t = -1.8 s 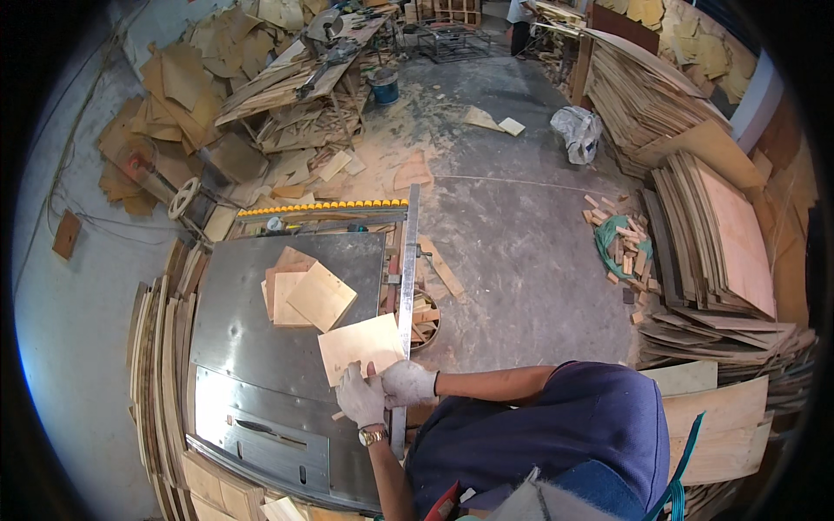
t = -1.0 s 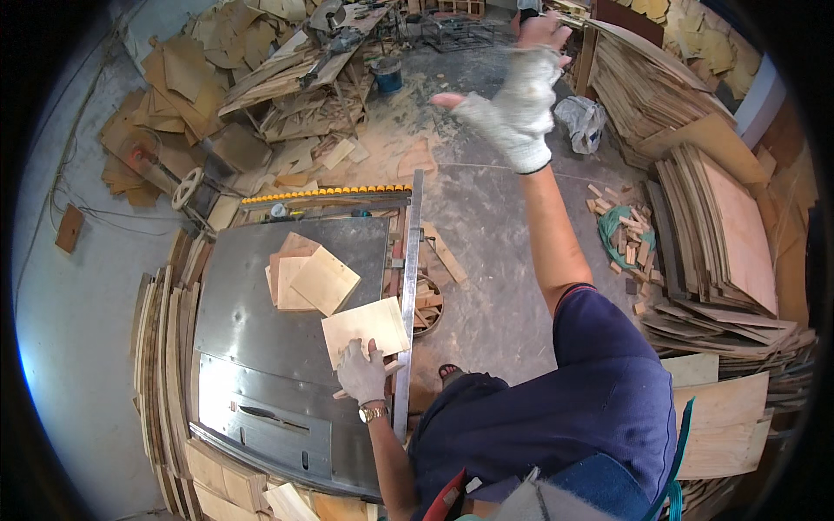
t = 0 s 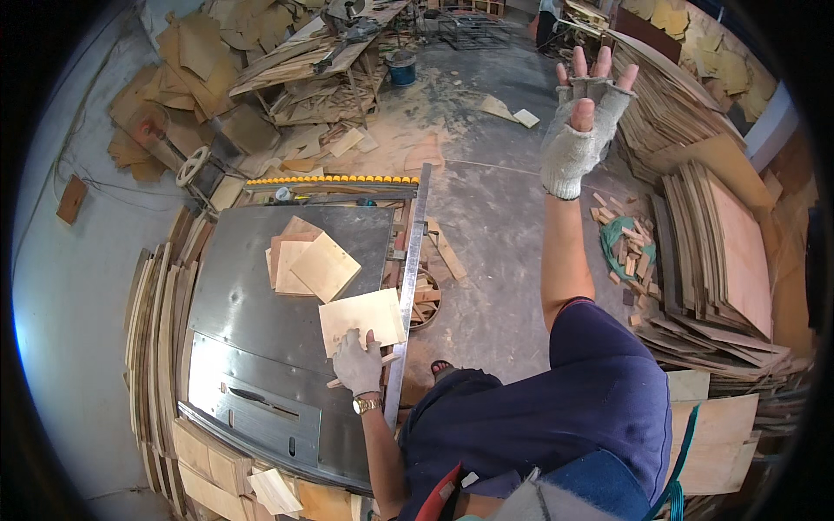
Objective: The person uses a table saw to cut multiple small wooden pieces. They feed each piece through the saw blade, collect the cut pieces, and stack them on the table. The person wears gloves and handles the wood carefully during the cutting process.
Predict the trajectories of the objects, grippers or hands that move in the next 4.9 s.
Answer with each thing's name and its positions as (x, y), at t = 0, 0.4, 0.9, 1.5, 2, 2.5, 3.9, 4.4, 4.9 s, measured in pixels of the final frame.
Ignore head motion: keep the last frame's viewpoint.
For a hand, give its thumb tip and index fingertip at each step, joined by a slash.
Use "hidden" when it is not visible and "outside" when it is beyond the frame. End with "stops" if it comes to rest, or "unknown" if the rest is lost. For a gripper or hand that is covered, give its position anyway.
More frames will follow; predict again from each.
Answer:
brown-faced plywood board: (360, 371) (347, 381) (350, 377) (348, 372) (352, 369) (340, 405) (336, 433) (319, 428) (303, 423)
left hand: (370, 334)/(356, 333) (370, 330)/(359, 335) (373, 328)/(361, 332) (388, 358)/(359, 341) (401, 364)/(380, 357) (353, 437)/(333, 442) (365, 448)/(339, 447) (346, 446)/(319, 441) (327, 440)/(303, 436)
right hand: (582, 100)/(635, 69) (612, 90)/(633, 61) (412, 318)/(392, 284) (401, 371)/(396, 362) (658, 106)/(616, 51) (387, 355)/(387, 346) (380, 408)/(353, 402) (373, 398)/(352, 385) (375, 397)/(354, 384)

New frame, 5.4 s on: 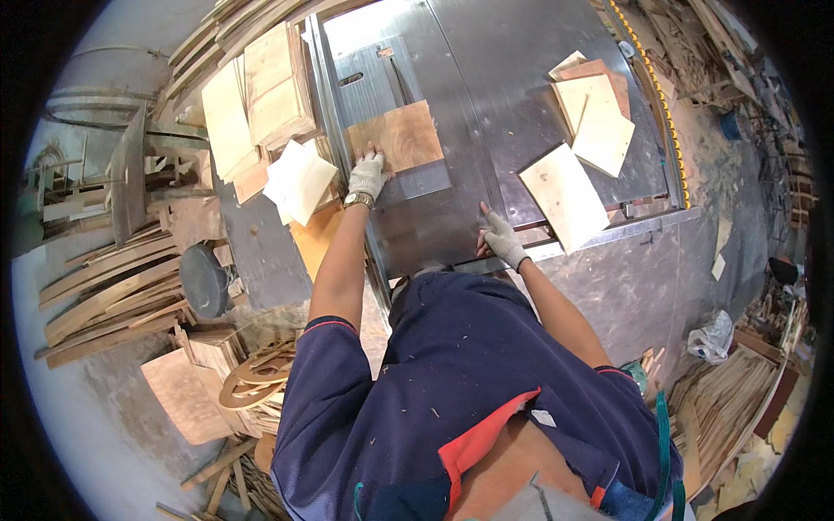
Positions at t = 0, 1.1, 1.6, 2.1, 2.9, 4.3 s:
brown-faced plywood board: (395, 139) (383, 106) (370, 86) (358, 40) (350, 21) (606, 116)
narrow brown plywood strip: hidden hidden (410, 80) (410, 80) (454, 108) (560, 319)
left hand: (391, 176)/(378, 147) (378, 143)/(367, 115) (373, 118)/(364, 93) (361, 64)/(352, 44) (354, 38)/(347, 22) (546, 109)/(540, 101)
right hand: (483, 235)/(482, 204) (482, 239)/(482, 209) (485, 244)/(483, 213) (517, 111)/(516, 107) (476, 91)/(476, 85) (557, 316)/(554, 317)

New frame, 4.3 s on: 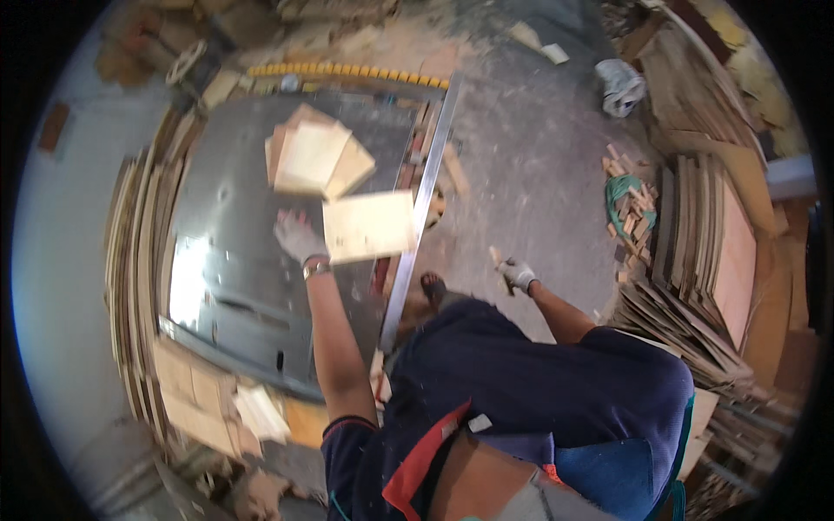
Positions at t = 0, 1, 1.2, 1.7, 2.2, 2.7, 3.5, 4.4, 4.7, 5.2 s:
pale plywood board: (370, 225) (359, 228) (358, 238) (353, 324) (334, 345) (326, 347) (286, 328) (261, 321) (252, 317) (232, 316)
left hand: (283, 216)/(282, 211) (375, 321)/(379, 318) (367, 322)/(369, 320) (341, 361)/(334, 355) (362, 388)/(354, 390) (354, 365)/(328, 362) (308, 350)/(285, 345) (281, 346)/(260, 338) (272, 342)/(250, 334) (251, 331)/(231, 324)
right hand: (496, 268)/(499, 269) (408, 250)/(383, 203) (404, 254)/(381, 209) (401, 318)/(381, 284) (378, 322)/(360, 300) (374, 322)/(347, 313) (362, 295)/(342, 283) (368, 299)/(346, 288) (369, 300)/(346, 289) (373, 298)/(353, 288)

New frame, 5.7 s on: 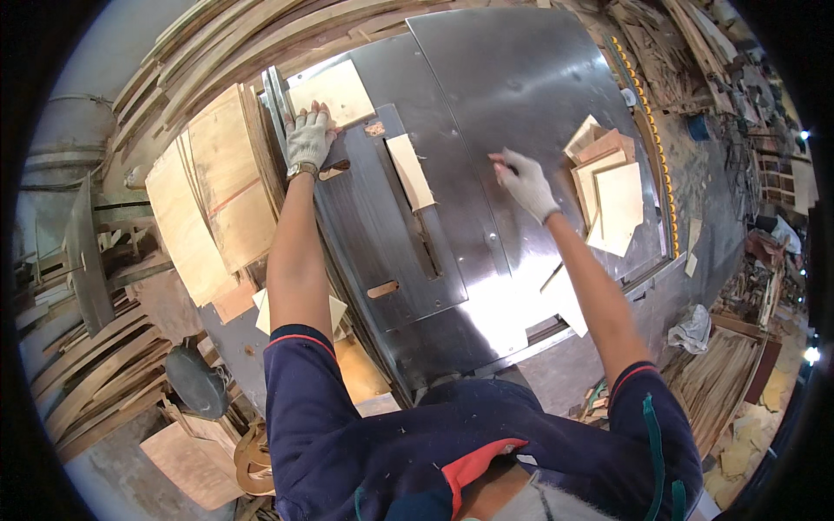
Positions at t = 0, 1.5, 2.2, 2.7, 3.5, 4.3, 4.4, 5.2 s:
pale plywood board: (331, 95) (514, 243) (619, 198) stops
tan plywood board: (566, 294) (566, 294) (576, 286) (588, 316) (444, 320) (425, 306) (425, 308) (456, 335)
narrow pale plywood strip: (410, 172) (522, 357) (599, 326) hidden hidden hidden hidden hidden
left hand: (330, 131)/(321, 105) (476, 247)/(473, 234) (529, 270)/(517, 258) (550, 338)/(560, 307) (449, 358)/(440, 352) (423, 331)/(411, 316) (433, 338)/(424, 324) (439, 356)/(430, 354)
right hand: (500, 167)/(494, 159) (527, 376)/(526, 361) (585, 322)/(583, 319) (563, 328)/(558, 316) (485, 324)/(487, 298) (498, 303)/(486, 279) (499, 303)/(486, 281) (501, 311)/(495, 296)

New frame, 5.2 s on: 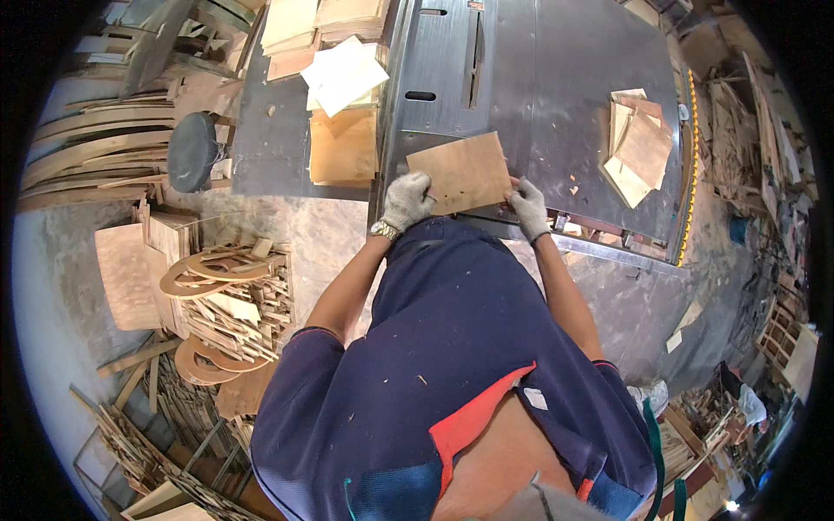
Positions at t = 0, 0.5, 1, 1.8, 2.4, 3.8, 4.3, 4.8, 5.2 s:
tan plywood board: (459, 173) (492, 163) (466, 169) (441, 135) (444, 104) (448, 55) (444, 34) outside outside
left hand: (431, 193)/(425, 186) (436, 180)/(423, 184) (422, 174)/(424, 181) (426, 178)/(422, 153) (424, 133)/(424, 107) (430, 82)/(430, 58) (434, 58)/(433, 37) (441, 9)/outside outside
right hand: (506, 189)/(506, 177) (534, 198)/(529, 189) (509, 195)/(505, 183) (475, 199)/(480, 164) (519, 184)/(519, 162) (517, 193)/(519, 170) (518, 196)/(518, 175) (558, 87)/(556, 83) (502, 28)/(502, 27)

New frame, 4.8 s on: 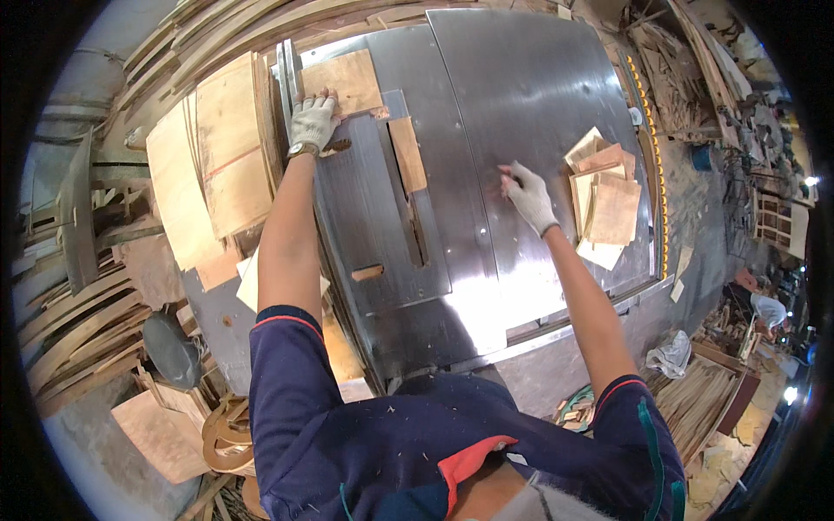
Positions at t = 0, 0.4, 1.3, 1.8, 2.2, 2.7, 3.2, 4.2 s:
tan plywood board: (341, 85) (334, 61) (302, 38) (314, 268) (278, 293) stops
narrow tan plywood strip: (408, 155) (407, 155) (471, 249) (491, 282) (522, 361) (551, 335) hidden hidden
left hand: (338, 118)/(330, 93) (331, 94)/(324, 69) (309, 62)/(297, 54) (302, 292)/(301, 279) (314, 315)/(278, 316) (350, 328)/(294, 301) (360, 363)/(302, 329) (371, 368)/(309, 337)
right hand: (504, 179)/(500, 170) (417, 125)/(416, 119) (474, 280)/(500, 264) (497, 304)/(508, 298) (518, 378)/(513, 376) (541, 349)/(533, 354) (442, 311)/(434, 313) (439, 312)/(430, 312)

